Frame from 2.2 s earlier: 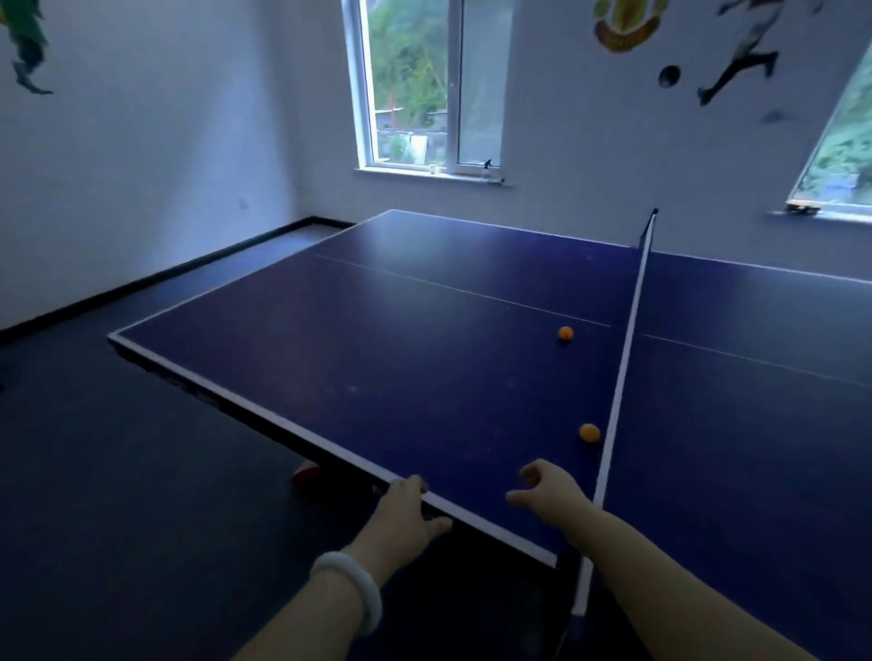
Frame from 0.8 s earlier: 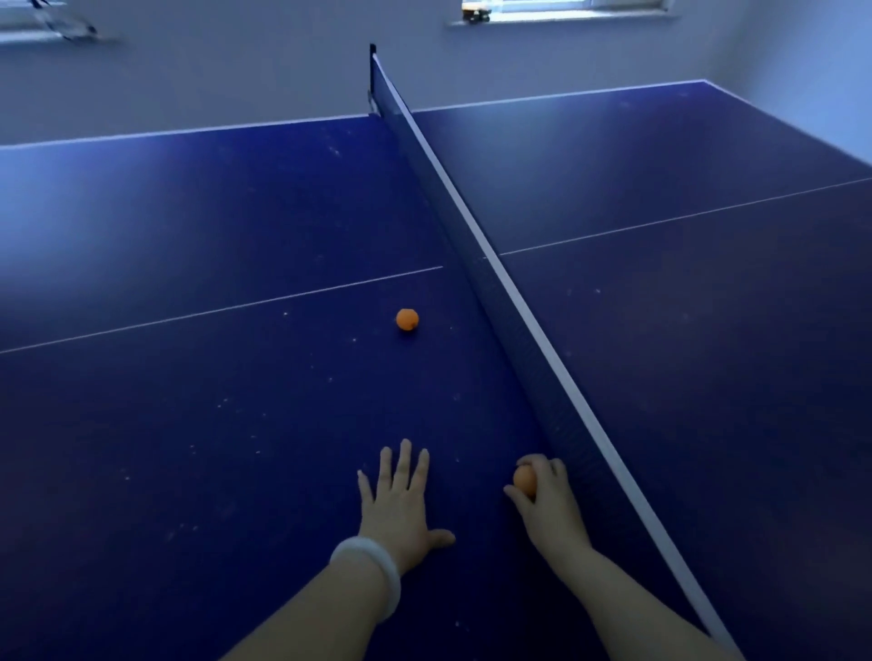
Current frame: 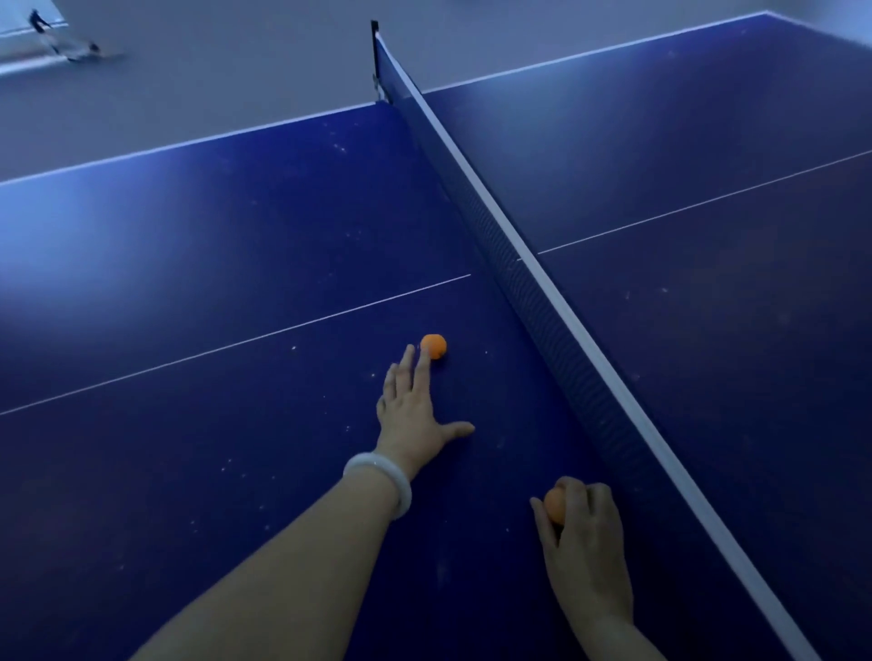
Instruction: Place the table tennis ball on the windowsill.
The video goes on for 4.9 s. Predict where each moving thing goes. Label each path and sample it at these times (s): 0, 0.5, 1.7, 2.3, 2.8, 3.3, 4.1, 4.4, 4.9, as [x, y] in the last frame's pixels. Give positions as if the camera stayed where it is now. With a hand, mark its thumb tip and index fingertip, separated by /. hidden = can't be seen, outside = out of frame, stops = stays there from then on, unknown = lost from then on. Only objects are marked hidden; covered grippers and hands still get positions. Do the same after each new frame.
orange table tennis ball: [557, 504] [558, 503] outside hidden hidden hidden hidden hidden outside
orange table tennis ball: [433, 346] [424, 367] outside hidden hidden hidden hidden outside outside
left hand: [473, 424]/[423, 342] [443, 390]/[447, 359] outside unknown
right hand: [531, 510]/[554, 492] [533, 507]/[555, 491] outside unknown

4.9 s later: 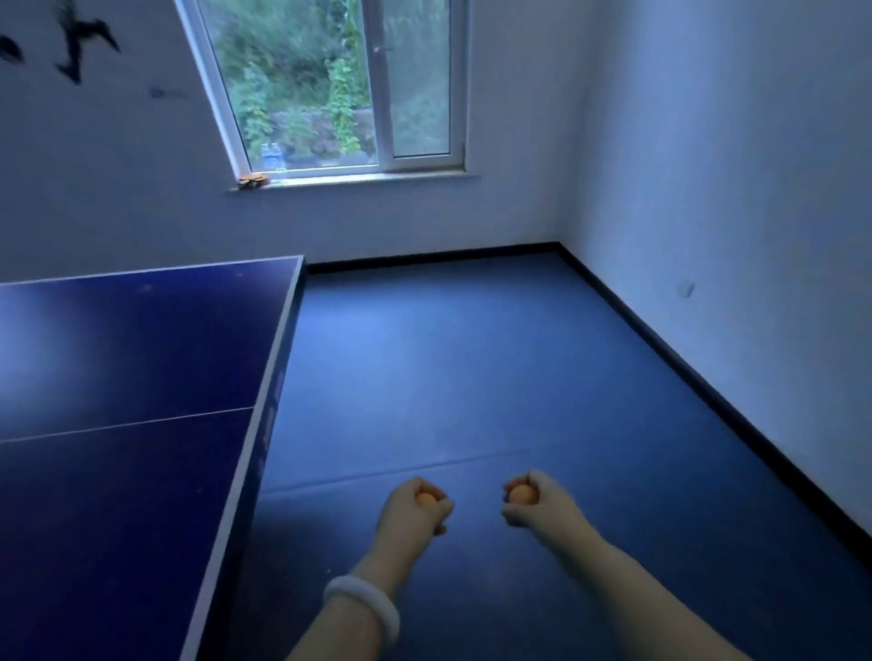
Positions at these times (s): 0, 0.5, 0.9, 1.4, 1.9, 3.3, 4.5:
orange table tennis ball: [522, 496] [411, 307] [401, 239] [357, 198] [316, 168] [250, 160] [247, 173]
orange table tennis ball: [426, 500] [356, 328] [357, 250] [325, 214] [292, 184] [230, 169] [241, 183]
left hand: [447, 509]/[443, 506] [365, 318]/[361, 315] [365, 241]/[363, 239] [332, 204]/[331, 201] [297, 174]/[296, 172] [232, 161]/[232, 159] [242, 174]/[240, 174]
right hand: [509, 519]/[509, 500] [399, 317]/[407, 310] [394, 248]/[396, 241] [357, 206]/[352, 199] [315, 175]/[310, 168] [248, 163]/[248, 162] [244, 174]/[244, 174]

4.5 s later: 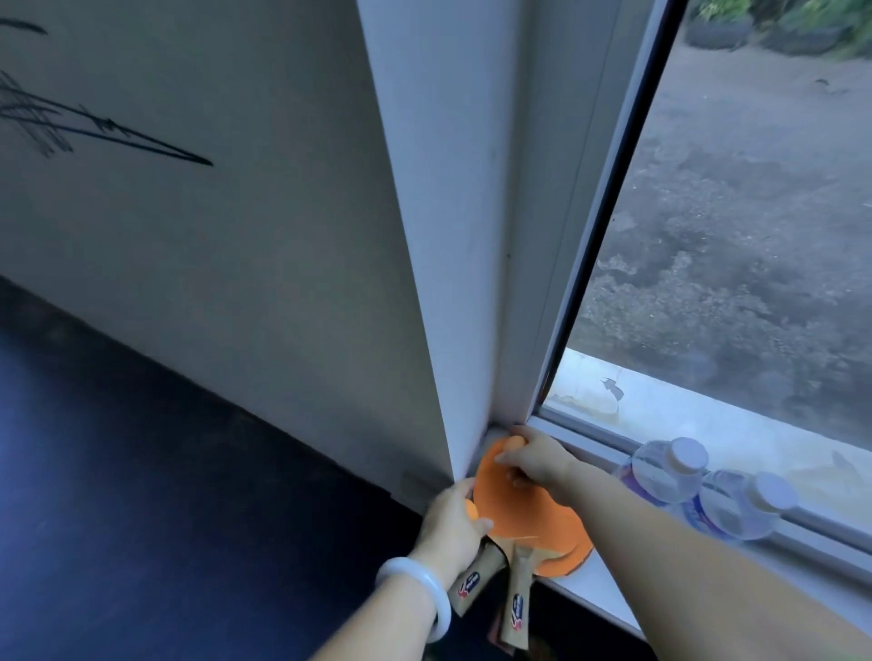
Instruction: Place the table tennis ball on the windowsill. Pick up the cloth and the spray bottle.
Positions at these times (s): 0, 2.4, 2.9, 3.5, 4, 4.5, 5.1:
orange table tennis ball: [470, 510] [495, 430] [495, 431] [495, 431] hidden hidden hidden
left hand: [486, 519]/[483, 482] [513, 479]/[502, 439] [521, 479]/[496, 441] [426, 543]/[434, 527] outside unknown
right hand: [498, 460]/[502, 436] [547, 500]/[553, 461] [542, 519]/[548, 474] [459, 608]/[456, 572] outside outside outside

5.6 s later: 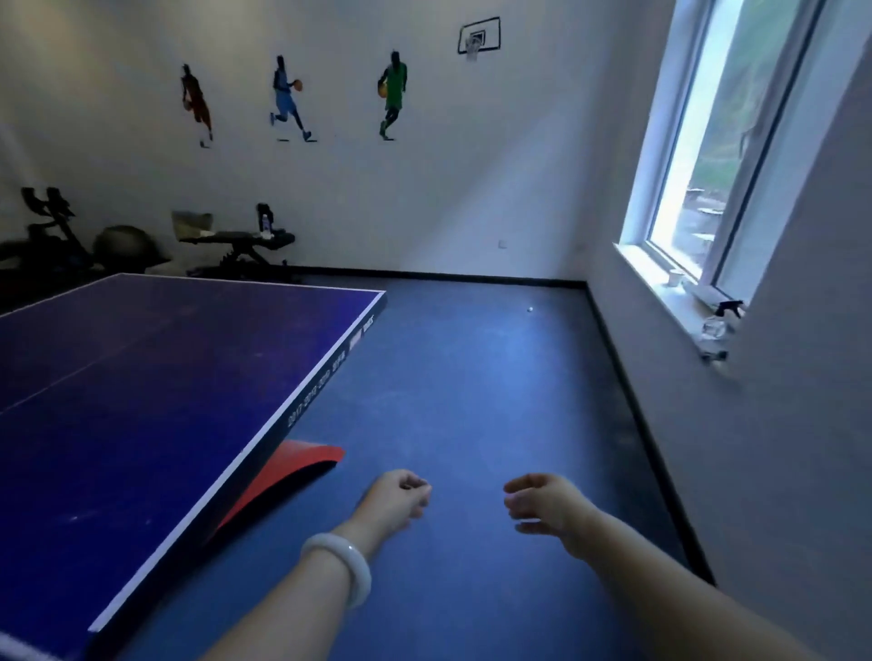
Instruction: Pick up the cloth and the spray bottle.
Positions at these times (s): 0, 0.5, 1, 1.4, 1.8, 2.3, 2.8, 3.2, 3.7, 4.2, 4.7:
clear spray bottle with black nozzle: [718, 323] [718, 323] [718, 323] [718, 323] [718, 323] [718, 323] [718, 323] [718, 323] [712, 323] [693, 313] [676, 328]
gray cloth: [713, 349] [713, 349] [713, 349] [713, 349] [713, 349] [713, 349] [713, 349] [719, 349] [713, 347] [698, 336] [671, 344]
left hand: [425, 493]/[425, 493] [555, 364]/[554, 366] [601, 317]/[597, 319] [619, 292]/[616, 293] [664, 291]/[664, 293] [694, 297]/[695, 299] [702, 315]/[708, 315] [712, 321]/[730, 316] [722, 318]/[728, 319] [708, 310]/[714, 310] [685, 325]/[695, 328]
right hand: [507, 506]/[505, 495] [601, 395]/[601, 388] [637, 337]/[639, 334] [652, 309]/[655, 309] [688, 306]/[693, 308] [709, 312]/[716, 316] [712, 329]/[730, 339] [698, 346]/[728, 351] [708, 349]/[712, 349] [702, 336]/[701, 338] [667, 346]/[670, 343]

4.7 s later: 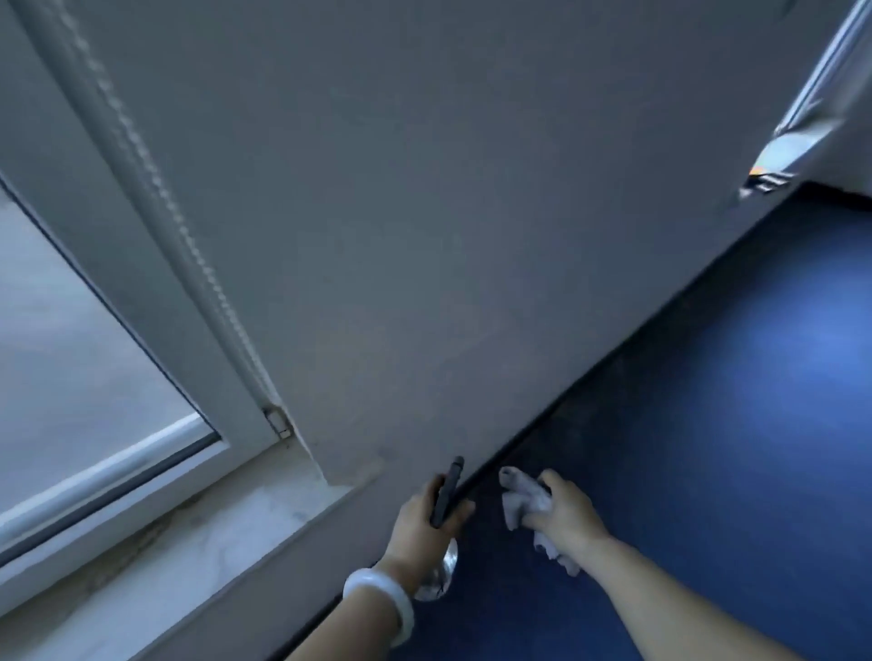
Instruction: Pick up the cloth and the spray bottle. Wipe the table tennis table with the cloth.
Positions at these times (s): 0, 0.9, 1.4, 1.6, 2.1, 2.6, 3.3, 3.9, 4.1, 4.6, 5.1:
clear spray bottle with black nozzle: [440, 538] outside outside outside outside outside outside outside outside outside outside
gray cloth: [529, 511] outside outside outside outside outside outside outside outside outside outside
left hand: [473, 502]/[463, 484] outside outside outside outside outside outside outside outside outside outside
right hand: [531, 521]/[540, 509] outside outside outside outside outside outside outside outside outside outside

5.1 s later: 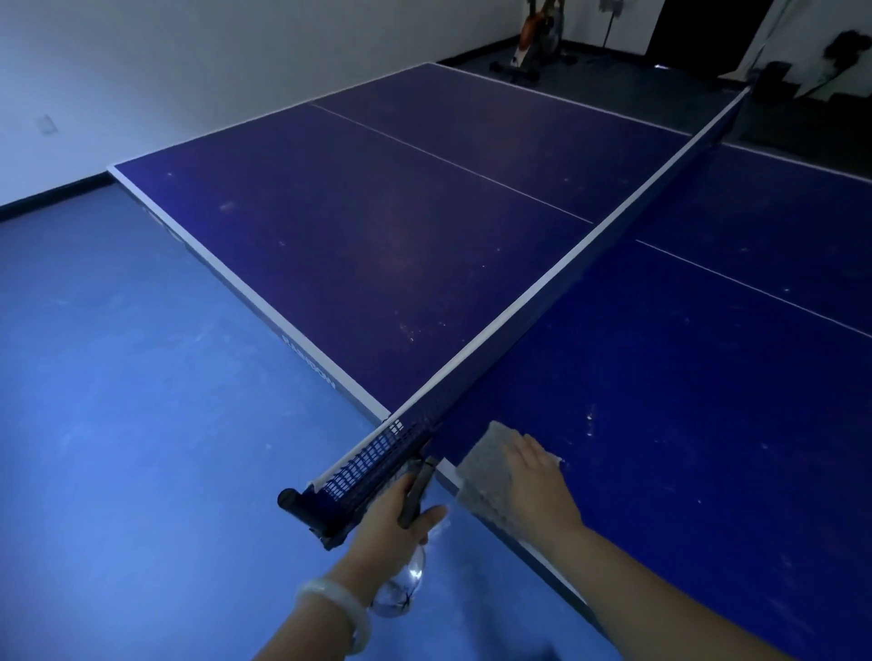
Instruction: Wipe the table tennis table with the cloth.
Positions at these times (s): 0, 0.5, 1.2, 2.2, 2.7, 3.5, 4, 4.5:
clear spray bottle with black nozzle: [403, 552] [409, 537] [418, 516] [473, 420] stops
gray cloth: [501, 474] [524, 445] [484, 425] [553, 475] [613, 510] [641, 426] [639, 394] [590, 366]
left hand: [444, 502]/[429, 491] [437, 487]/[425, 477] [445, 477]/[431, 468] [499, 423]/[474, 382] [517, 512]/[514, 493] [545, 460]/[523, 433] stops
right hand: [503, 479]/[507, 429] [494, 464]/[501, 418] [467, 439]/[462, 404] [526, 466]/[544, 457] [588, 478]/[584, 461] [611, 426]/[617, 388] [606, 391]/[626, 355] [568, 375]/[565, 335]

